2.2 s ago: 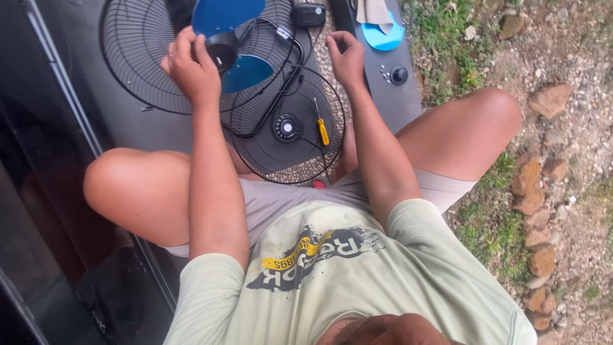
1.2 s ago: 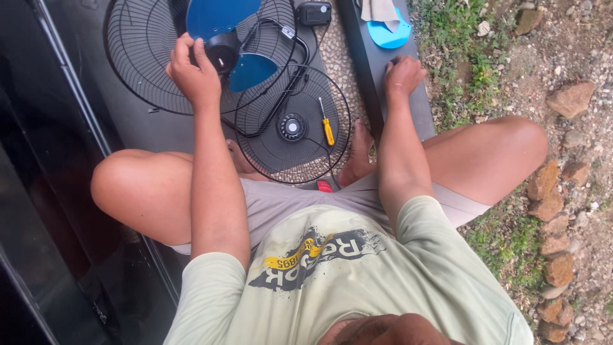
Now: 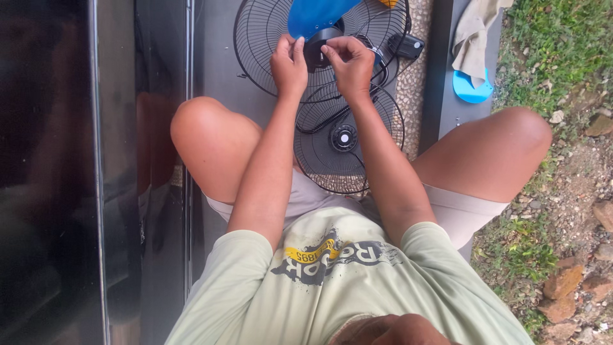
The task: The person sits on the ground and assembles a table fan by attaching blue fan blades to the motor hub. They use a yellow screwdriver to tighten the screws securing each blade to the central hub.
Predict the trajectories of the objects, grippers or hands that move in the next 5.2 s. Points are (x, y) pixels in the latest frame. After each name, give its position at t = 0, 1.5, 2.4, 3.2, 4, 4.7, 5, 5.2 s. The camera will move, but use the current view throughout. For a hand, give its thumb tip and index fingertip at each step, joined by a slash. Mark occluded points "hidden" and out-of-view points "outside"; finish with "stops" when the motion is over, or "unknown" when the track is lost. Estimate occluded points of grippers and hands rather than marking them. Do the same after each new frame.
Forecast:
blue fan blade: (319, 11) (334, 5) (334, 7) stops
right hand: (324, 47)/(329, 43) (315, 40)/(324, 31) (315, 44)/(316, 41) stops

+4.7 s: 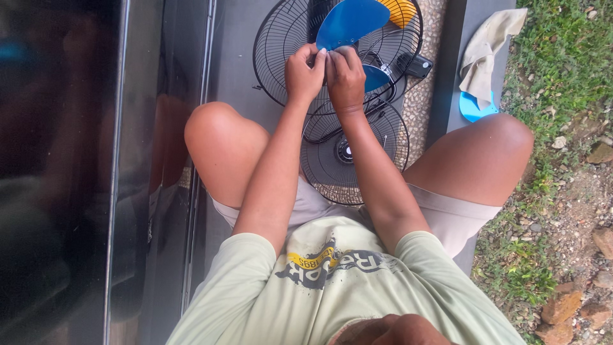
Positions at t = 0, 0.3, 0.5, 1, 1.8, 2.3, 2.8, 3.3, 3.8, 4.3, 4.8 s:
blue fan blade: (351, 22) (350, 21) (349, 21) (349, 21) (350, 22) (349, 19) (348, 36) (342, 32) (344, 27) (350, 25) (350, 20)
black fan hub with blue blade: hidden hidden hidden hidden hidden hidden (335, 75) (340, 69) (340, 65) stops
right hand: (328, 56)/(330, 54) (328, 58)/(331, 52) (328, 58)/(329, 51) (326, 59)/(329, 52) (327, 57)/(329, 53) (326, 55)/(327, 50) (491, 80)/(491, 81) (469, 139)/(475, 135) (473, 133)/(474, 132) (464, 91)/(465, 89) (369, 54)/(366, 48)

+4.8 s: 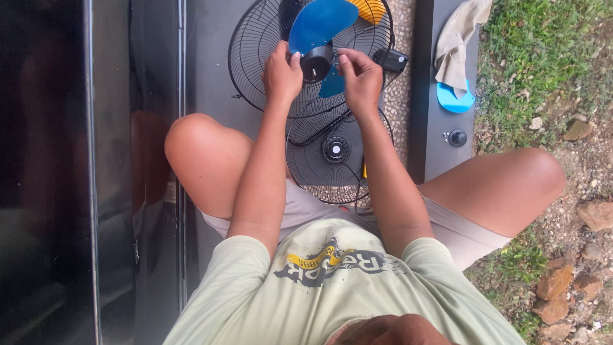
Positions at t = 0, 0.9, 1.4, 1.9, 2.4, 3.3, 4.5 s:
small silver screw: (336, 54) (316, 48) (316, 48) (315, 48) hidden hidden hidden
right hand: (342, 55)/(339, 50) (319, 50)/(321, 45) (317, 50)/(321, 47) (316, 49)/(319, 47) (316, 51)/(320, 48) (317, 52)/(319, 47) (364, 51)/(364, 52)

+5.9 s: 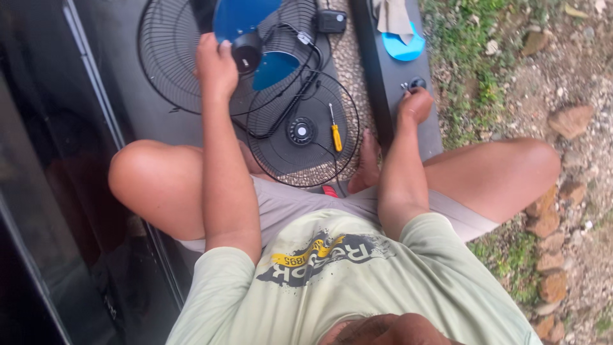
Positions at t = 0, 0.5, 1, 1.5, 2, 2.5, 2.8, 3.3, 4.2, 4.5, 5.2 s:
small silver screw: hidden hidden (268, 37) (255, 35) (252, 33) (251, 31) (253, 32) (252, 30) (251, 30) hidden hidden
left hand: (225, 43)/(225, 37) (223, 44)/(224, 34) (235, 38)/(226, 41) stops
right hand: (408, 94)/(412, 92) (357, 56)/(361, 56) (273, 41)/(273, 34) (261, 39)/(261, 31) (257, 35)/(258, 29) (255, 34)/(254, 29) (255, 32)/(258, 31) (255, 34)/(257, 31) (252, 33)/(255, 31) (253, 29)/(255, 32) (254, 35)/(257, 33)

